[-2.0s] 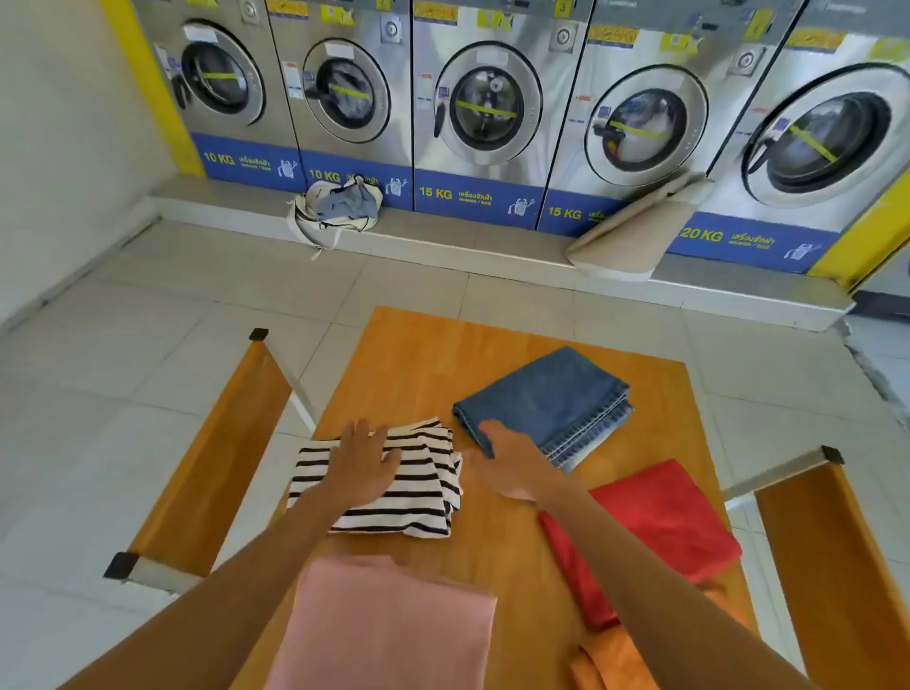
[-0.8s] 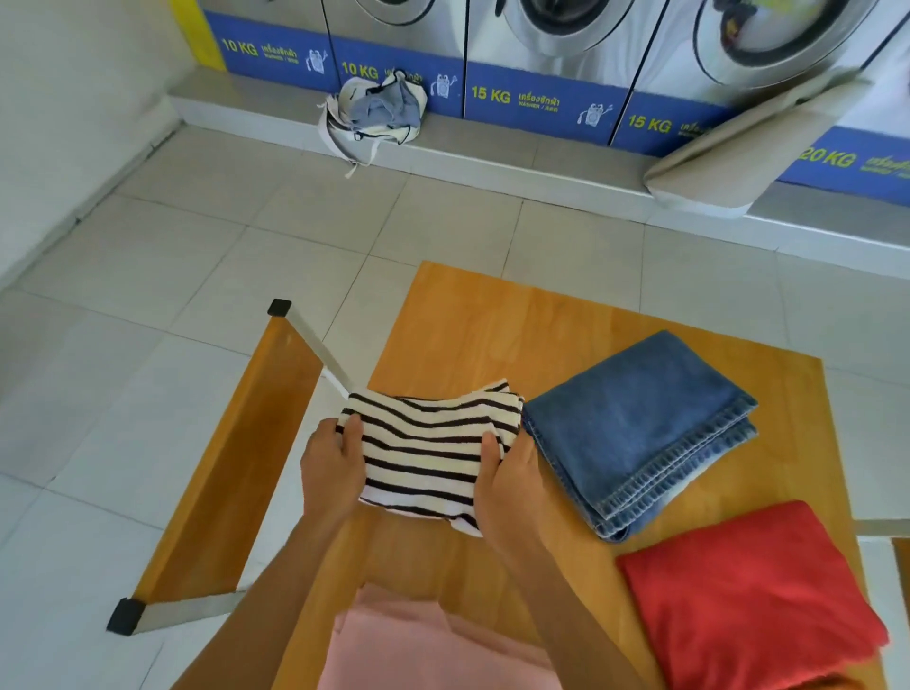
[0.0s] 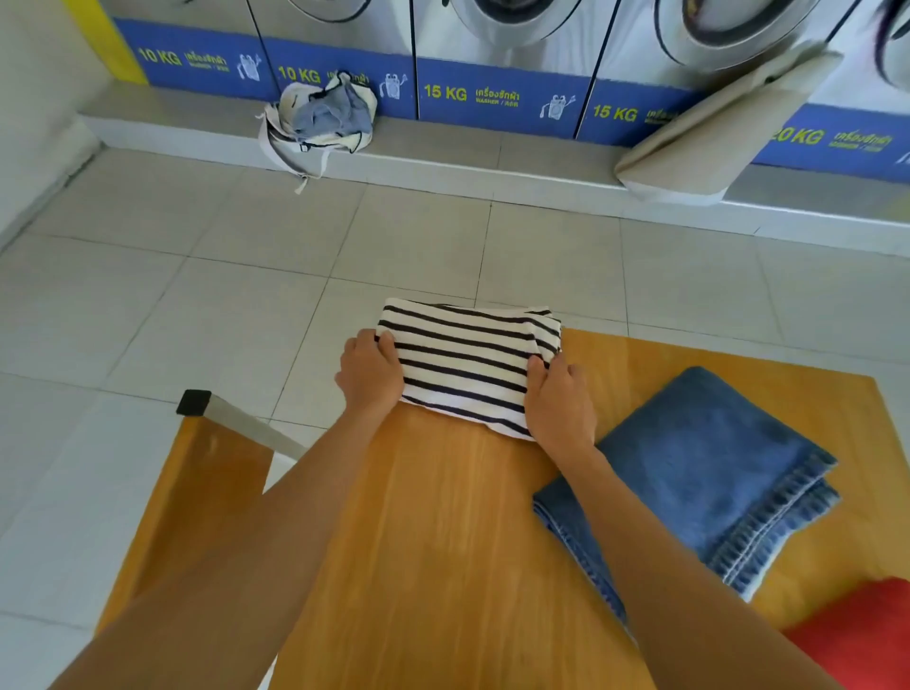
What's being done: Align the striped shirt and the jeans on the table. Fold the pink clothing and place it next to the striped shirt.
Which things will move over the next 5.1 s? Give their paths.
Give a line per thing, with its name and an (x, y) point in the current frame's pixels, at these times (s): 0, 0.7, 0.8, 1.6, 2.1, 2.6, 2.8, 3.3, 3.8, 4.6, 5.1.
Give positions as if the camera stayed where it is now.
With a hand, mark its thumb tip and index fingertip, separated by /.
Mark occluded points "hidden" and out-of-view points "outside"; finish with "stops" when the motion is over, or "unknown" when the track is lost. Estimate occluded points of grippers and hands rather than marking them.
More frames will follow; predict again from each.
folded blue jeans: (690, 487) (690, 487) (678, 521) (712, 421) (697, 405) (686, 407) stops
folded pink garment: outside outside outside outside outside outside outside outside outside outside (450, 488)
left hand: (382, 332)/(378, 340) (509, 485)/(496, 454) (584, 556)/(555, 521) (642, 425)/(623, 366) (609, 426)/(612, 369) (625, 458)/(604, 405) (608, 568)/(590, 504) outside outside (334, 642)/(333, 622) (383, 449)/(359, 420)
right hand: (538, 357)/(544, 366) (622, 407)/(632, 388) (639, 434)/(647, 401) (698, 399)/(721, 366) (680, 385)/(710, 354) (696, 414)/(702, 380) (686, 518)/(679, 477) outside outside outside (543, 468)/(544, 480)

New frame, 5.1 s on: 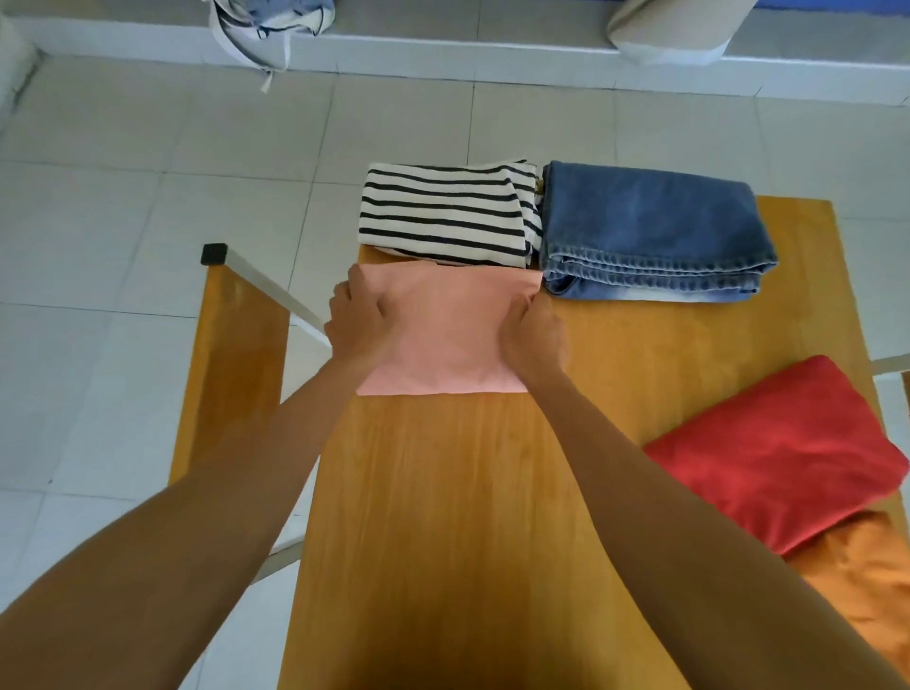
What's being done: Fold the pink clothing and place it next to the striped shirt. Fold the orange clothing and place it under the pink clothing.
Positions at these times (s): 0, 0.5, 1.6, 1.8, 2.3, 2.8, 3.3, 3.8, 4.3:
folded orange garment: (860, 586) (860, 586) (860, 586) (860, 586) (860, 586) (784, 601) (729, 626) (705, 624) (508, 523)
left hand: (384, 292)/(361, 272) (384, 282)/(365, 265) (483, 514)/(479, 465) (540, 579)/(541, 531) (705, 638)/(677, 664) (814, 670)/(731, 639) (670, 634)/(668, 650) (656, 596)/(621, 582) (429, 488)/(413, 475)
right hand: (524, 295)/(526, 310) (526, 294)/(529, 312) (550, 487)/(574, 474) (594, 533)/(608, 514) (799, 586)/(807, 566) (855, 611)/outside (830, 627)/(854, 611) (807, 611)/(811, 607) (601, 489)/(608, 490)

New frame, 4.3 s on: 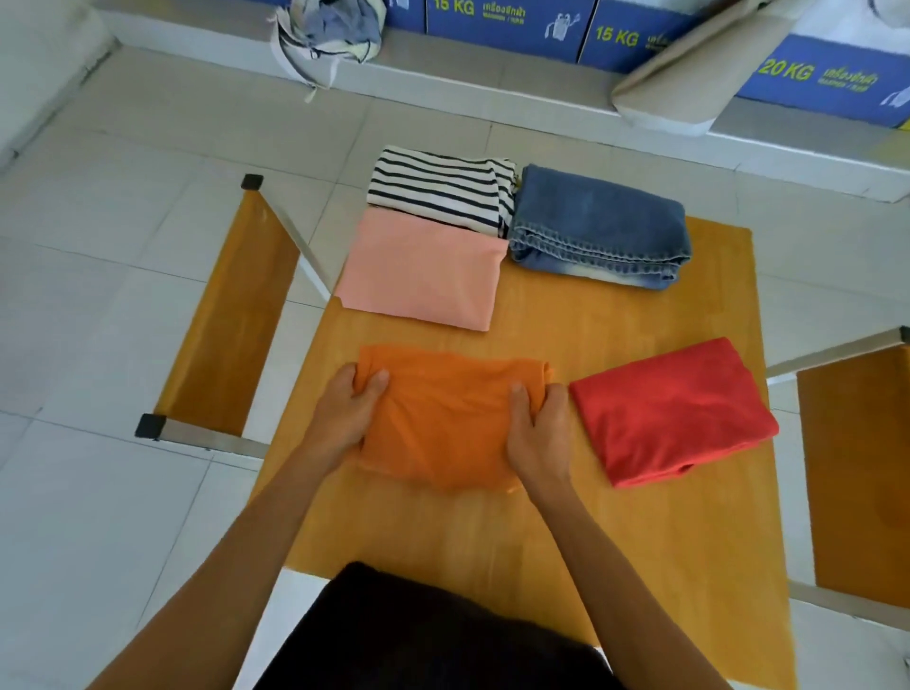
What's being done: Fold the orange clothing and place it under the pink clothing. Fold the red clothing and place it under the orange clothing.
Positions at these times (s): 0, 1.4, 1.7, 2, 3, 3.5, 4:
folded orange garment: (448, 418) (391, 366) stops
folded red garment: (673, 410) (673, 410) (673, 410) (673, 410) (653, 408) (605, 453) (499, 518)
left hand: (387, 367)/(377, 368) (397, 361)/(383, 325) (393, 361)/(382, 323) (428, 358)/(420, 326) (627, 414)/(603, 427) (568, 433)/(550, 434) (452, 497)/(436, 467)
right hand: (520, 384)/(528, 394) (474, 349)/(478, 360) (477, 357)/(482, 362) (524, 367)/(527, 363) (695, 394)/(747, 385) (675, 434)/(691, 460) (573, 501)/(569, 517)

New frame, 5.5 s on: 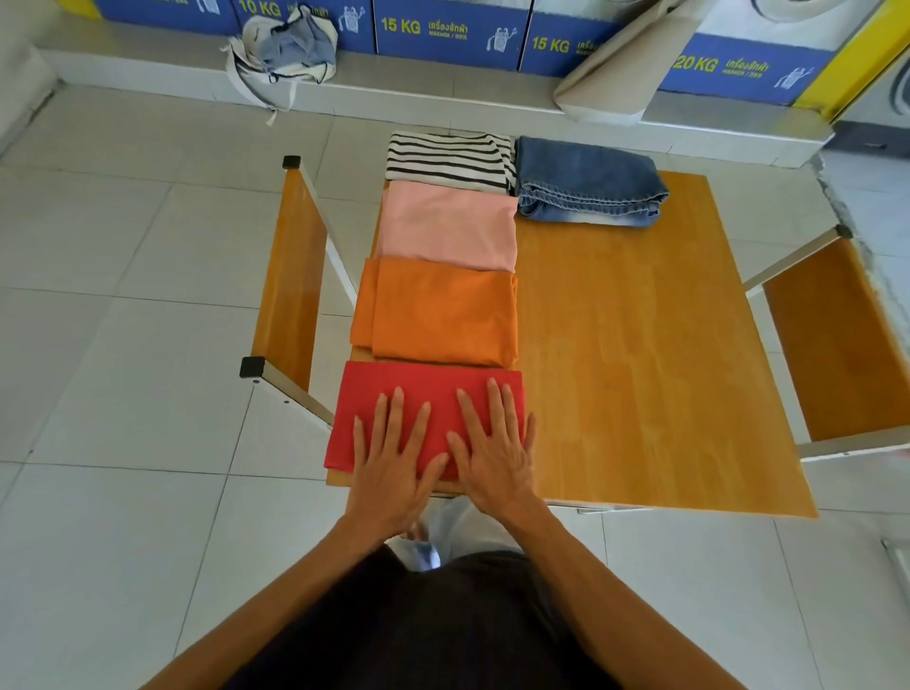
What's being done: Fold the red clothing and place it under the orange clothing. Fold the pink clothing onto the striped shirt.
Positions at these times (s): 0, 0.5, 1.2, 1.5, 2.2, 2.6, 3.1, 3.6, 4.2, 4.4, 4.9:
folded pink garment: (448, 226) (448, 226) (448, 226) (448, 226) (456, 216) (458, 132) (455, 155) (456, 155) (457, 162) stops
left hand: (438, 456)/(414, 411) (409, 439)/(375, 398) (405, 257)/(398, 253) (403, 216)/(399, 229) (411, 180)/(399, 214) (408, 104)/(393, 129) (403, 126)/(384, 152) (403, 127)/(384, 148) (401, 140)/(390, 163) (400, 137)/(390, 158) (443, 144)/(434, 129)
right hand: (454, 432)/(468, 390) (458, 417)/(473, 384) (512, 277)/(526, 274) (507, 225)/(522, 238) (500, 184)/(498, 202) (514, 111)/(512, 134) (511, 129)/(512, 147) (505, 136)/(508, 152) (510, 149)/(518, 166) (511, 152)/(520, 162) (469, 150)/(479, 136)

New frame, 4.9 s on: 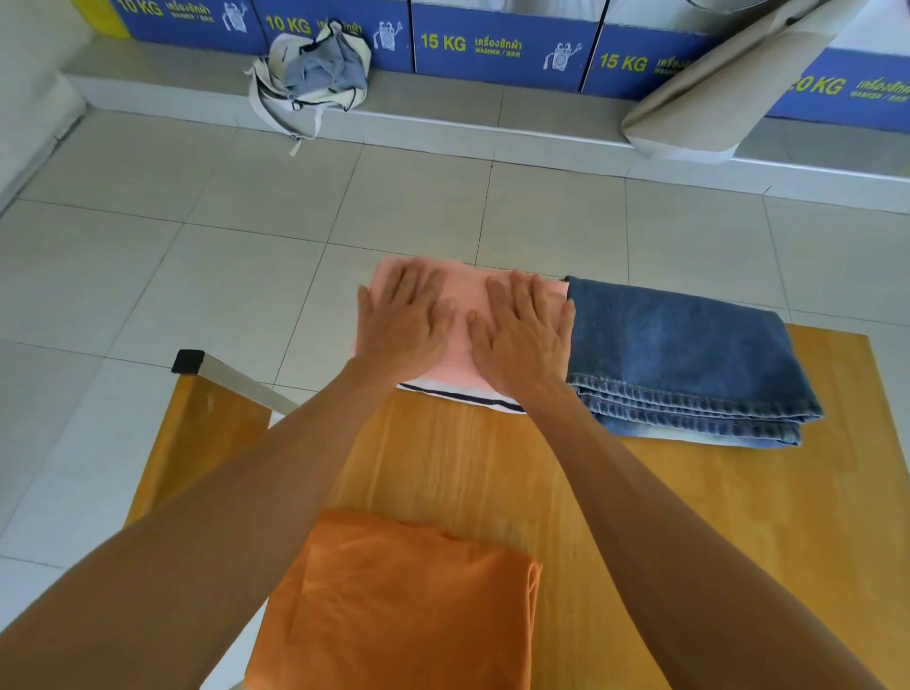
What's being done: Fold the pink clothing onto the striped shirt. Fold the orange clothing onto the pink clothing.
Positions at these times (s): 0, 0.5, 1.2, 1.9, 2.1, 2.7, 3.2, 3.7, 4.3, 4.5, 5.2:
folded orange garment: (401, 609) (401, 609) (401, 609) (401, 609) (401, 609) (401, 609) (401, 609) (402, 637) (413, 598) (438, 483) (467, 301)
left hand: (442, 302)/(434, 267) (432, 295)/(419, 261) (399, 376)/(426, 316) (432, 306)/(422, 273) (425, 299)/(414, 268) (398, 344)/(381, 306) (295, 607)/(265, 578) (332, 619)/(312, 621) (325, 537)/(323, 539) (342, 411)/(344, 415) (401, 246)/(392, 265)
right hand: (480, 315)/(501, 280) (481, 319)/(511, 282) (550, 404)/(530, 376) (512, 316)/(541, 281) (514, 306)/(545, 272) (522, 348)/(545, 313) (507, 623)/(551, 613) (475, 646)/(492, 646) (520, 580)/(518, 578) (554, 459)/(551, 457) (555, 289)/(554, 295)

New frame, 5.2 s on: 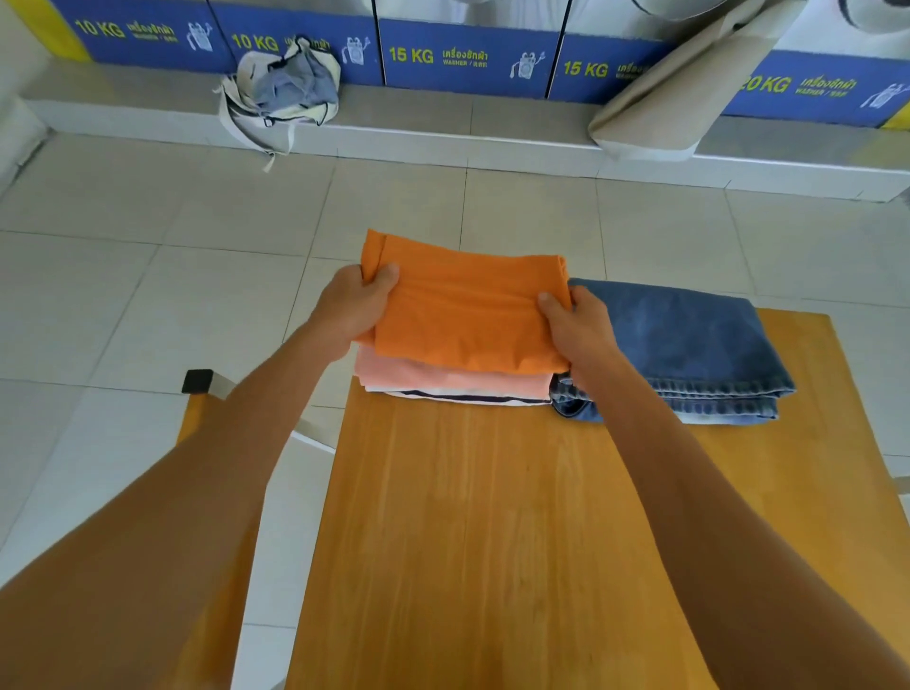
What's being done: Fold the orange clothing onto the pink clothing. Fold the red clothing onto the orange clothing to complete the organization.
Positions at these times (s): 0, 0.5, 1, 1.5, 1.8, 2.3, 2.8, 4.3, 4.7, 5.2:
folded orange garment: (464, 307) (463, 287) (456, 320) stops
folded red garment: outside outside outside outside outside outside outside (461, 509) (460, 299) (456, 302)
left hand: (398, 259)/(389, 277) (387, 243)/(383, 265) (364, 278)/(359, 300) (433, 291)/(426, 259) (431, 304)/(418, 268) (382, 350)/(366, 312) outside/(298, 671) (328, 505)/(334, 473) (349, 246)/(349, 249) (359, 253)/(350, 241)
right hand: (545, 291)/(545, 296) (547, 274)/(547, 280) (540, 312)/(542, 317) (465, 297)/(473, 263) (481, 314)/(512, 275) (528, 355)/(542, 333) (515, 668)/(522, 625) (563, 541)/(593, 522) (550, 266)/(568, 272) (530, 268)/(553, 269)

